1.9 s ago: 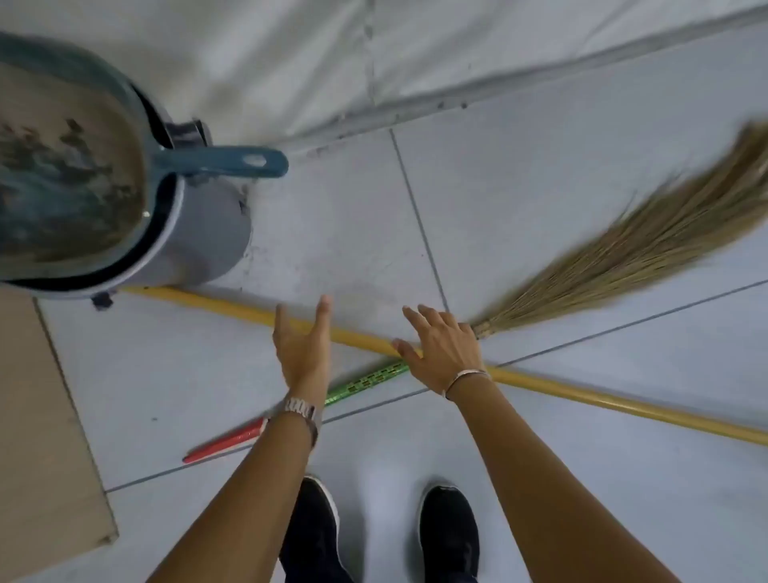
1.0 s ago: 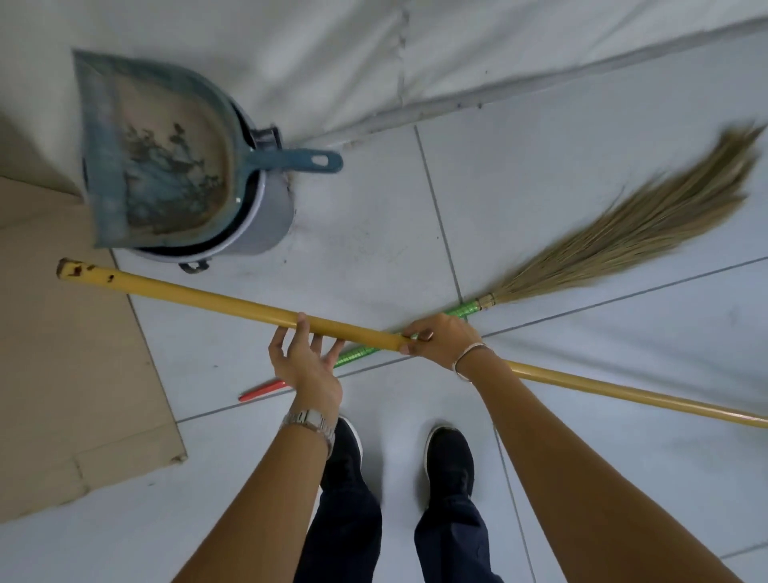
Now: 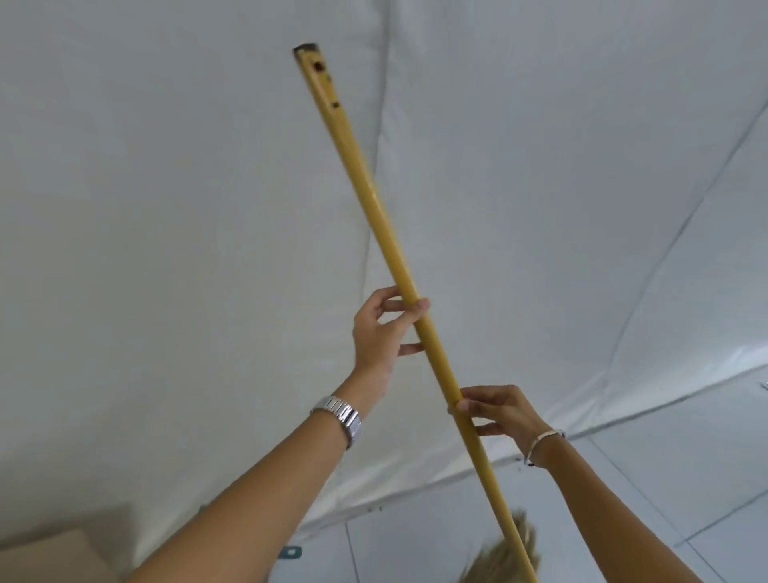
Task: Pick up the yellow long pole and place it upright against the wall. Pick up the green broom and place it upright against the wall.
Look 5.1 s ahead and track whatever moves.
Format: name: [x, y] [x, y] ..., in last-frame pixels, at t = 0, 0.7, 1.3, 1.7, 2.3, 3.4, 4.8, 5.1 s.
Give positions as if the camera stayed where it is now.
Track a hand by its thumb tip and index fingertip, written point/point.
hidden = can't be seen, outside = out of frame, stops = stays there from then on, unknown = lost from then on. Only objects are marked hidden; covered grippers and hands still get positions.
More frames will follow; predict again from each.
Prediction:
yellow long pole with blue mop head: [484, 469] [503, 444] hidden hidden hidden outside outside outside
left hand: [428, 304]/[413, 293] outside unknown
right hand: [456, 413]/[452, 400] [528, 306]/[509, 281] outside outside outside outside outside outside

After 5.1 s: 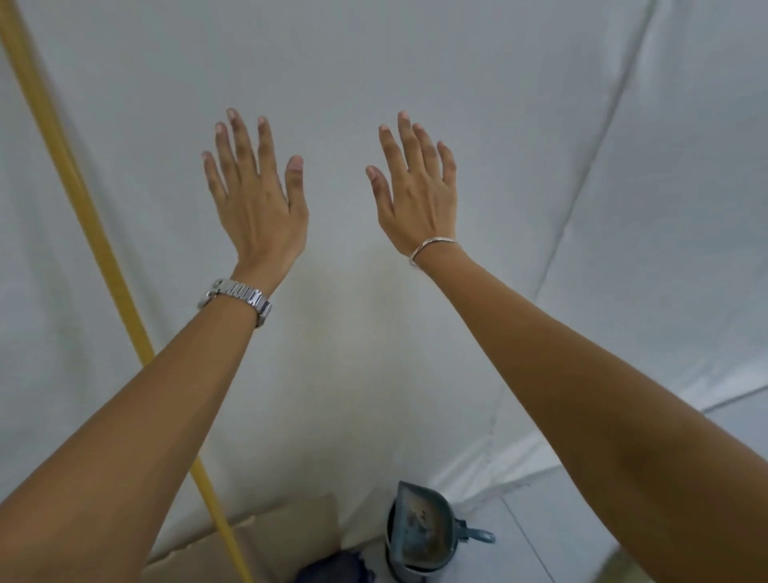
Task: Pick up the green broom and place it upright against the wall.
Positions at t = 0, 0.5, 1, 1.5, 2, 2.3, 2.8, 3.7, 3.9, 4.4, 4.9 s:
straw broom with green and red handle: hidden outside outside outside outside outside outside [548, 525] [548, 515] [496, 553] outside
left hand: [292, 155]/[255, 114] [600, 247]/[565, 202] [624, 299]/[588, 273] [577, 440]/[548, 420] outside/[514, 577] outside outside [485, 437]/[481, 430] [510, 392]/[500, 380] [473, 350]/[454, 328] [130, 488]/[93, 454]
right hand: [377, 166]/[389, 125] [654, 248]/[663, 215] [656, 305]/[663, 281] [595, 435]/[590, 417] [564, 580]/[558, 567] outside outside [505, 487]/[500, 483] [508, 464]/[508, 462] [438, 457]/[437, 454] outside

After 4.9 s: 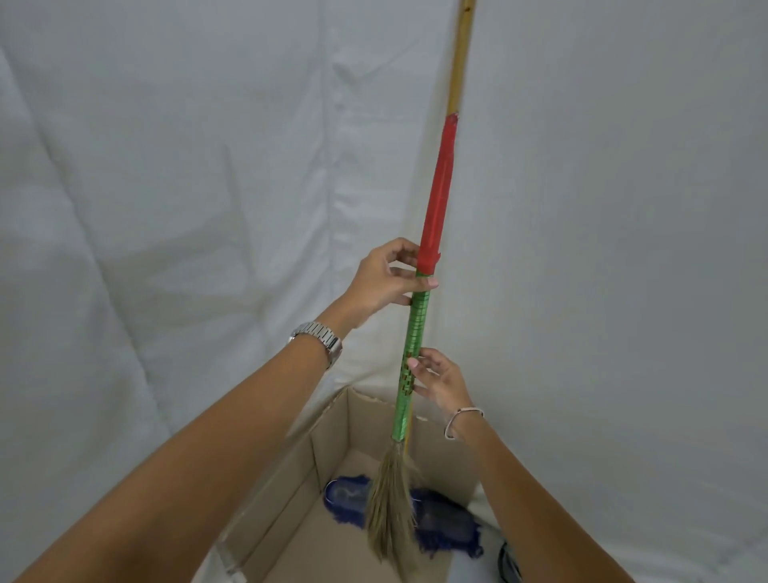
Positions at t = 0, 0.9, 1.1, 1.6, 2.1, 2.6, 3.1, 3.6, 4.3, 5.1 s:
straw broom with green and red handle: [398, 436] [337, 328] [335, 330] [337, 332] [332, 334] [334, 352] [332, 340] [327, 338] [329, 341] [340, 351]
left hand: [437, 285]/[430, 262] [353, 266]/[352, 257] [353, 276]/[350, 265] [353, 279]/[348, 269] [351, 268]/[347, 263] [342, 285]/[335, 279] [357, 280]/[356, 270] [350, 287]/[341, 279] stops
right hand: [407, 363]/[406, 357] [348, 314]/[347, 308] [348, 319]/[347, 314] [350, 322]/[353, 318] [345, 315]/[348, 316] [348, 323]/[352, 323] [344, 317]/[348, 315] [335, 320]/[342, 317] [337, 329]/[341, 320] [342, 328]/[345, 323]

